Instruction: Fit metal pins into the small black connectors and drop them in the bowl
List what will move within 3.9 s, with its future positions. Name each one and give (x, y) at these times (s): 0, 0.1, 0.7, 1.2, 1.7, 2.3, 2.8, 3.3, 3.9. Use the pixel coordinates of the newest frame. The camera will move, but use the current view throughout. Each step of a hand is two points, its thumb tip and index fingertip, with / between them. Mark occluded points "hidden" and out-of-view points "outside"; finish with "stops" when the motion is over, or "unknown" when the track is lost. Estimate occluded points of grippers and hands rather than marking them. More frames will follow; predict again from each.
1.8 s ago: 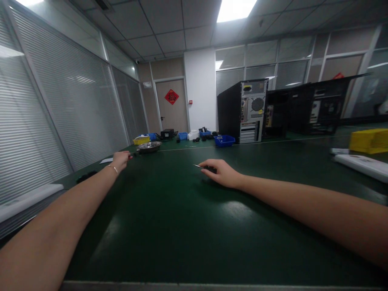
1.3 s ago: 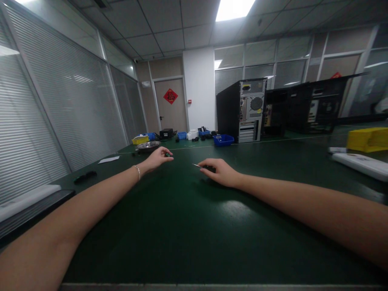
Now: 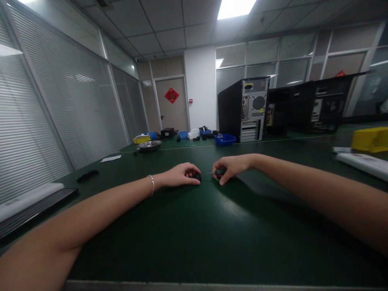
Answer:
small screwdriver with dark green handle: (219, 172) (219, 172) (210, 163) (210, 160) (209, 163) (208, 165) (208, 166) (209, 166) (214, 163)
small black connector: (197, 176) (197, 176) (199, 168) (199, 166) (198, 166) (193, 157) (153, 151) (122, 146) (192, 164)
left hand: (199, 183)/(201, 174) (199, 183)/(202, 173) (200, 179)/(203, 164) (202, 177)/(202, 163) (202, 176)/(202, 163) (193, 158)/(195, 155) unknown
right hand: (223, 186)/(216, 180) (223, 186)/(217, 181) (203, 173)/(202, 166) (202, 170)/(201, 163) (202, 171)/(201, 164) (202, 171)/(198, 159) (204, 172)/(198, 160) (204, 171)/(199, 162) (207, 166)/(200, 157)

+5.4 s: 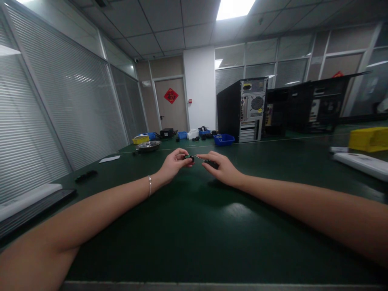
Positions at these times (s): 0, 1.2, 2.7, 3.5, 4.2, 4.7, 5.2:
small screwdriver with dark green handle: (211, 163) (210, 163) (211, 164) (206, 172) (206, 172) (208, 164) (206, 163)
small black connector: (189, 158) (193, 161) hidden (195, 181) (194, 179) (195, 169) (197, 167)
left hand: (192, 160)/(189, 156) (192, 163)/(196, 157) (197, 174)/(201, 180) (194, 188)/(194, 179) (193, 187)/(196, 178) (196, 177)/(198, 167) (198, 176)/(200, 165)
right hand: (205, 166)/(198, 157) (204, 166)/(198, 160) (204, 166)/(199, 162) (201, 186)/(199, 176) (201, 183)/(200, 178) (200, 173)/(200, 169) (200, 171)/(199, 164)

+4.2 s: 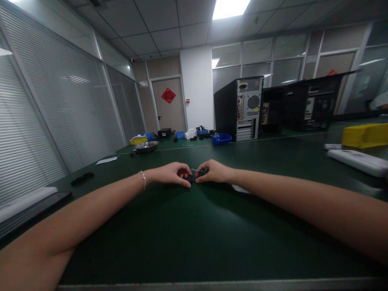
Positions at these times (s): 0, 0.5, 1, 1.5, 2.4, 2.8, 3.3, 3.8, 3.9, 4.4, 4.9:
small screwdriver with dark green handle: (202, 171) (204, 163) (202, 163) (202, 164) (200, 169) (200, 169) (200, 169) (200, 171) (201, 167) stops
small black connector: (190, 179) (191, 169) (193, 167) (193, 167) (191, 163) (190, 164) (154, 144) (110, 147) (115, 145) (185, 163) (187, 165)
left hand: (189, 186)/(192, 178) (192, 177)/(194, 167) (194, 175)/(196, 165) (194, 176)/(195, 165) (193, 169)/(196, 167) (194, 169)/(198, 167) (154, 143)/(157, 143) (118, 138)/(123, 146) (120, 139)/(126, 144) (188, 166)/(190, 164) (189, 169)/(192, 165)
right hand: (197, 182)/(196, 178) (196, 172)/(197, 169) (195, 170)/(195, 164) (196, 172)/(196, 165) (196, 173)/(193, 164) (197, 174)/(191, 166) (197, 175)/(191, 165) (197, 175)/(192, 170) (197, 173)/(194, 168) (199, 167)/(194, 162) (199, 171)/(193, 166)

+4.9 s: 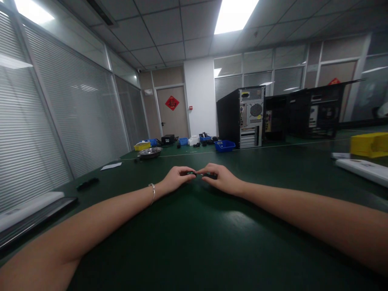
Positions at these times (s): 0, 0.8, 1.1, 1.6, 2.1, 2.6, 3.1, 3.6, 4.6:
left hand: (195, 177)/(197, 174) (195, 177)/(198, 174) (195, 178)/(198, 175) (195, 178)/(198, 176) (196, 179)/(199, 176) (193, 174)/(196, 169) (189, 171)/(192, 166) (193, 172)/(194, 167) (193, 173)/(196, 168)

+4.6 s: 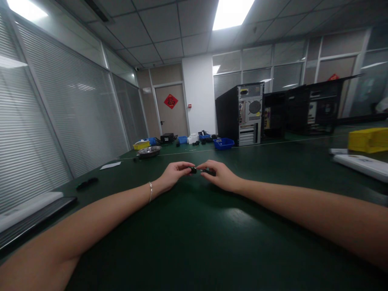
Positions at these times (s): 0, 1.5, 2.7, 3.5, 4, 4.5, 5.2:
small black connector: (193, 171) (193, 182) (196, 171) (179, 155) (124, 152) (144, 153) (190, 168)
left hand: (191, 170)/(194, 166) (197, 190)/(195, 182) (199, 180)/(198, 168) (178, 154)/(183, 153) (125, 152)/(128, 152) (150, 152)/(149, 153) (192, 173)/(195, 168)
right hand: (204, 175)/(197, 170) (203, 185)/(199, 179) (200, 175)/(198, 168) (200, 176)/(197, 158) (201, 180)/(194, 171) (201, 174)/(198, 168) (205, 176)/(197, 169)

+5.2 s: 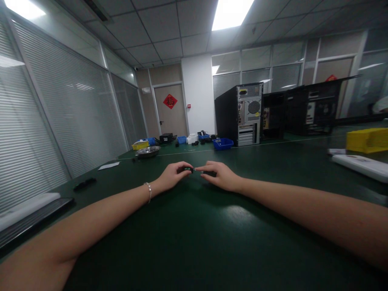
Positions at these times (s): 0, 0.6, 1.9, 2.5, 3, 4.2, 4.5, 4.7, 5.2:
small black connector: (189, 169) (192, 172) (193, 171) (193, 171) (191, 169) (197, 189) stops
left hand: (191, 173)/(194, 169) (193, 174)/(197, 171) (192, 171)/(193, 165) (195, 175)/(196, 167) (193, 172)/(196, 167) (199, 184)/(204, 189) (199, 182)/(205, 181) (199, 179)/(199, 180) (198, 194)/(197, 187)
right hand: (203, 177)/(196, 170) (204, 178)/(196, 171) (202, 177)/(195, 173) (203, 177)/(195, 171) (204, 176)/(197, 170) (205, 172)/(198, 166) (204, 172)/(198, 166) (203, 173)/(199, 169) (206, 192)/(199, 186)

